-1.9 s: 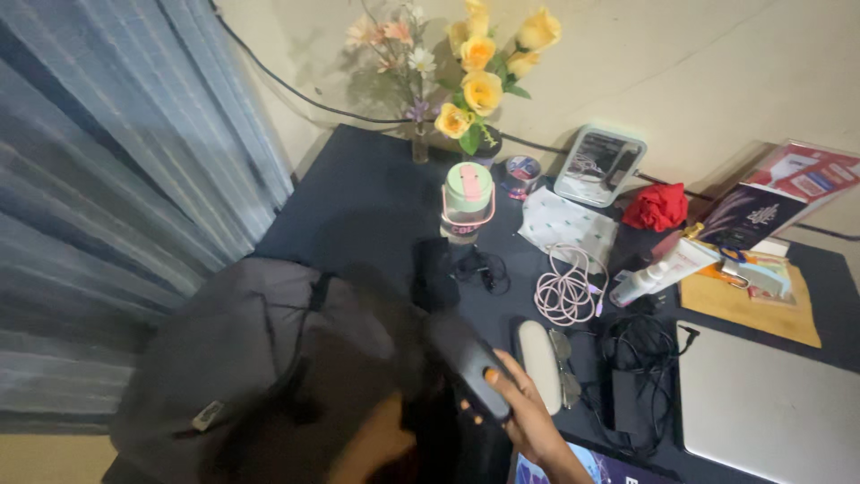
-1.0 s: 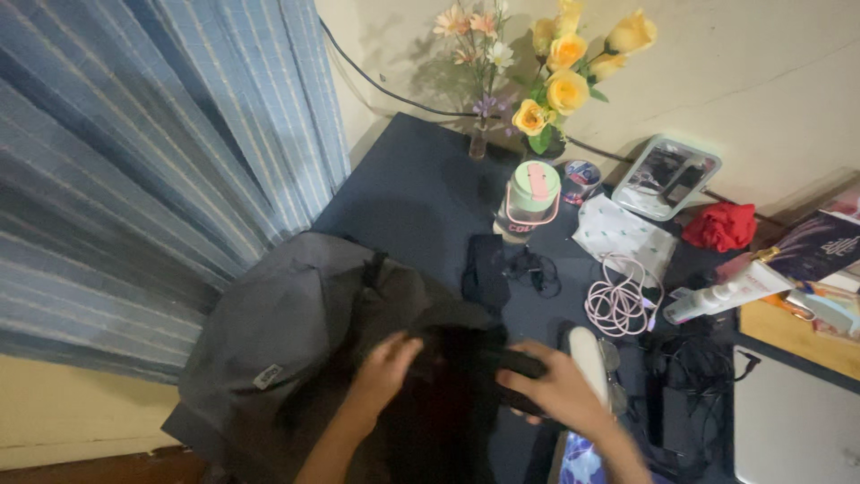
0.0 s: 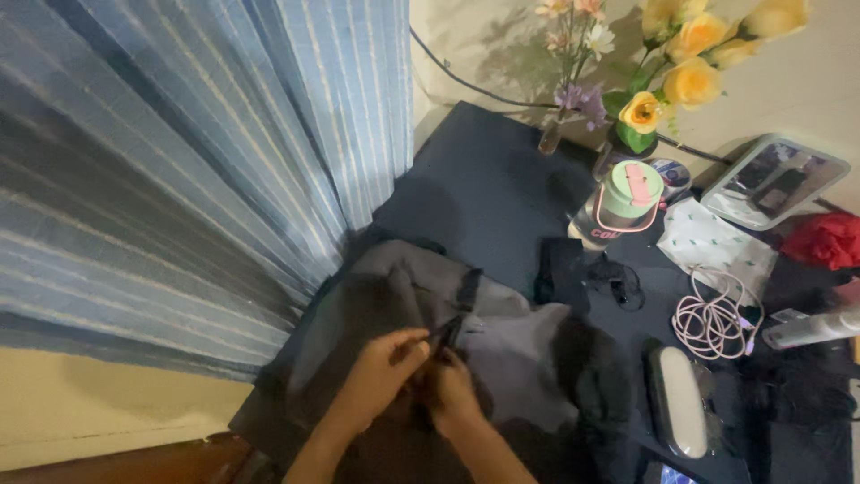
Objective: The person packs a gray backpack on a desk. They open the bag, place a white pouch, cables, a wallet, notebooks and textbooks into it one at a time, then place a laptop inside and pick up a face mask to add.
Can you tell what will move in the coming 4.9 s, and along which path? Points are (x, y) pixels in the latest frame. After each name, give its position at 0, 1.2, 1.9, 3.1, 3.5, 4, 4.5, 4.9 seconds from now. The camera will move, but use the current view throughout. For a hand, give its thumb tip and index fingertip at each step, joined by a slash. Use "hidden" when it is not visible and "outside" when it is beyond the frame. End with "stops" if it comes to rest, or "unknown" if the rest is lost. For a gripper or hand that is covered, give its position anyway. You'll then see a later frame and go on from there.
gray backpack: (443, 370) (504, 369) (562, 377) stops
white glasses case: (681, 401) (676, 392) (720, 416) (733, 419) (716, 422) (723, 418) (792, 419) (780, 424)
eyeglasses: (711, 406) (711, 406) (711, 406) hidden hidden outside (841, 430) (779, 432)
left hand: (417, 345)/(420, 331) (554, 383)/(543, 348) (743, 398)/(734, 397) (725, 386)/(747, 396) (718, 396)/(730, 399) (770, 436)/(725, 392) (778, 399)/(818, 410) (781, 408)/(767, 396)
right hand: (428, 355)/(424, 348) (668, 409)/(729, 398) (761, 439)/(793, 403) (857, 440)/(804, 418) (694, 424)/(717, 416) outside (822, 479)/(844, 449) outside

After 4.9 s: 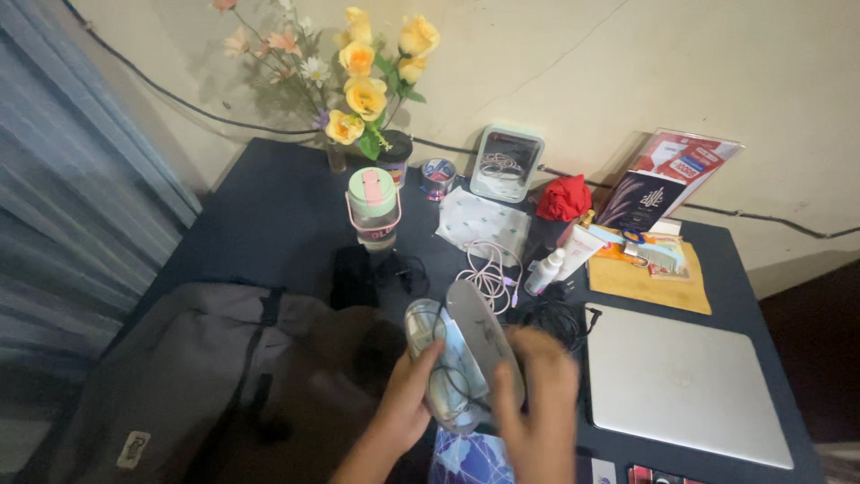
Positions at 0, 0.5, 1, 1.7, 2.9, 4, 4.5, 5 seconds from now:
gray backpack: (235, 387) (235, 387) (227, 402) (162, 431) (191, 398) (163, 422) (164, 413) (176, 414)
white glasses case: (462, 358) (458, 344) (427, 359) (247, 396) hidden hidden hidden hidden
left hand: (437, 346)/(446, 338) (431, 327)/(464, 330) (353, 362)/(349, 348) (150, 404)/(159, 362) (219, 411)/(215, 364) (165, 457)/(153, 409) outside/(160, 429) outside/(177, 435)
right hand: (493, 377)/(505, 342) (459, 377)/(477, 328) (437, 363)/(436, 337) (262, 378)/(260, 382) (227, 389)/(222, 370) outside/(175, 483) (173, 479)/(176, 477) (189, 467)/(191, 465)

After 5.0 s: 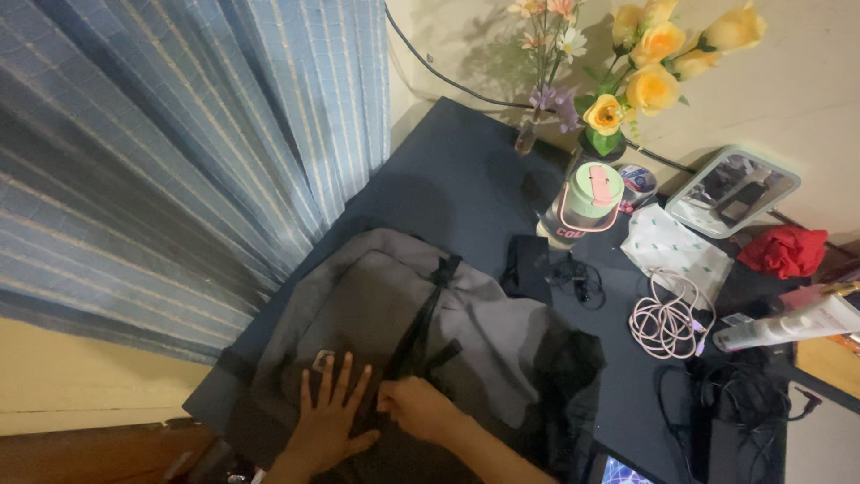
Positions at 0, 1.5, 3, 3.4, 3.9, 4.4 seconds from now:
black wallet: (527, 266) (517, 310) (389, 354) (399, 358) hidden hidden
left hand: (378, 438)/(366, 369) (539, 326)/(544, 303) (358, 365)/(360, 335) (373, 378)/(360, 362) (366, 368)/(374, 341) (375, 389)/(377, 335)
right hand: (385, 407)/(385, 405) (550, 383)/(575, 319) (389, 330)/(394, 331) (392, 342)/(400, 336) (367, 369)/(364, 355) (380, 375)/(381, 363)

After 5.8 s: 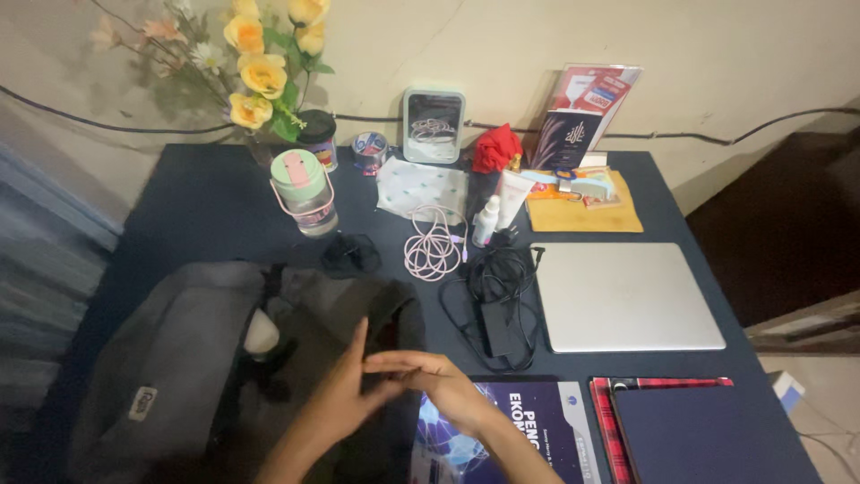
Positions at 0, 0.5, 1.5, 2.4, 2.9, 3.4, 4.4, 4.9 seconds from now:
gray backpack: (249, 376) (260, 375) (300, 381) (278, 398) (276, 415) (226, 423) (183, 400) (213, 398)
purple economics textbook: (508, 434) (508, 434) (510, 444) (571, 407) (476, 417) (360, 415) (285, 382) hidden
red and white Bahasa Indonesia textbook: hidden hidden hidden (512, 477) (512, 477) (512, 477) (512, 477) (498, 465)
left hand: (387, 376)/(359, 323) (280, 378)/(290, 323) (390, 402)/(382, 300) (333, 472)/(316, 349) (326, 482)/(341, 344) (299, 470)/(298, 342) (202, 443)/(201, 327) (303, 431)/(304, 329)
right hand: (404, 381)/(385, 364) (409, 374)/(416, 326) (555, 460)/(585, 426) (651, 409)/(628, 399) (548, 392)/(528, 381) (393, 409)/(402, 360) (312, 396)/(300, 381) (539, 455)/(583, 425)

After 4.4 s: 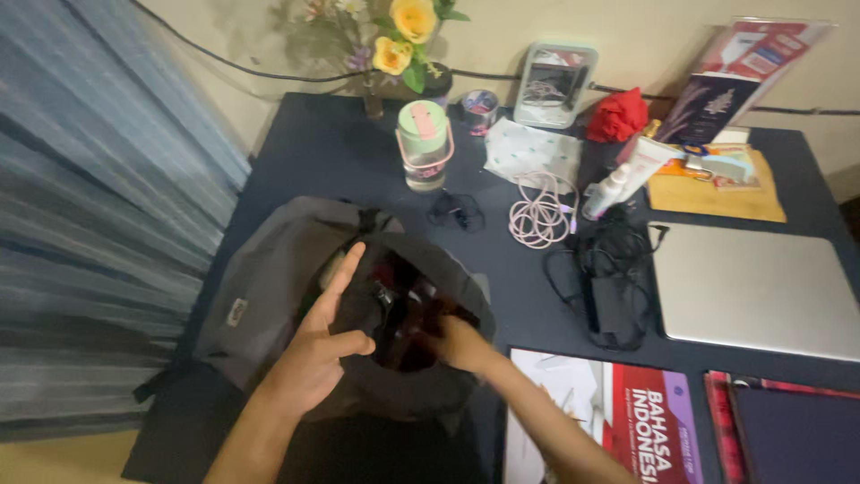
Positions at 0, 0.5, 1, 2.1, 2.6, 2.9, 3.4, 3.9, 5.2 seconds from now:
gray backpack: (343, 312) (372, 316) (392, 329) (384, 340) (363, 321) (352, 314) (315, 312) (329, 326) (427, 296)
red and white Bahasa Indonesia textbook: (605, 419) (590, 436) (617, 446) (568, 401) (454, 355) (430, 318) (365, 310) (390, 318) hidden
navy blue notebook: (804, 436) (804, 436) (804, 436) (804, 436) (804, 436) (804, 436) (804, 436) (804, 436) (810, 454)
left hand: (368, 352)/(364, 246) (449, 360)/(450, 264) (468, 377)/(460, 285) (432, 412)/(466, 290) (420, 393)/(434, 276) (409, 386)/(422, 269) (294, 325)/(291, 239) (334, 357)/(360, 260) (442, 343)/(445, 306)
right hand: (428, 334)/(416, 319) (635, 436)/(687, 416) (673, 442)/(686, 403) (623, 355)/(598, 346) (470, 334)/(478, 297) (423, 325)/(427, 293) (400, 318)/(398, 318) (451, 318)/(444, 303) outside

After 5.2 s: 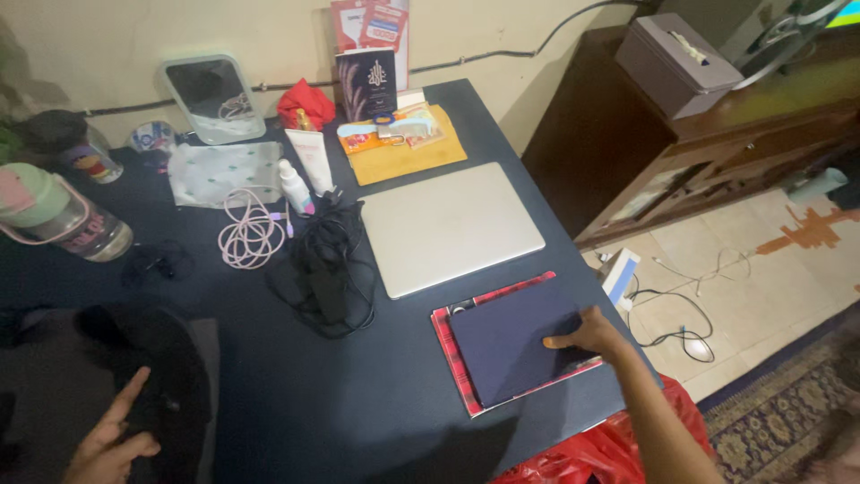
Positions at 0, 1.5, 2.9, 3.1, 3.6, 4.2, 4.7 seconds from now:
gray backpack: (101, 390) outside outside outside (34, 441) (19, 451) outside
navy blue notebook: (521, 339) (137, 401) hidden hidden hidden hidden hidden
red plaid Campus notebook: (457, 356) (457, 356) (457, 356) (457, 356) (520, 339) (530, 310) (360, 361)
left hand: (149, 430)/(139, 387) outside outside/(7, 411) (59, 483)/(79, 374) outside/(123, 389) (108, 481)/(127, 392) outside/(18, 399)
right hand: (545, 346)/(574, 316) (103, 412)/(128, 373) (313, 347)/(308, 335) (502, 316)/(530, 297) (536, 354)/(583, 321) (579, 325)/(572, 318) (410, 343)/(407, 328)

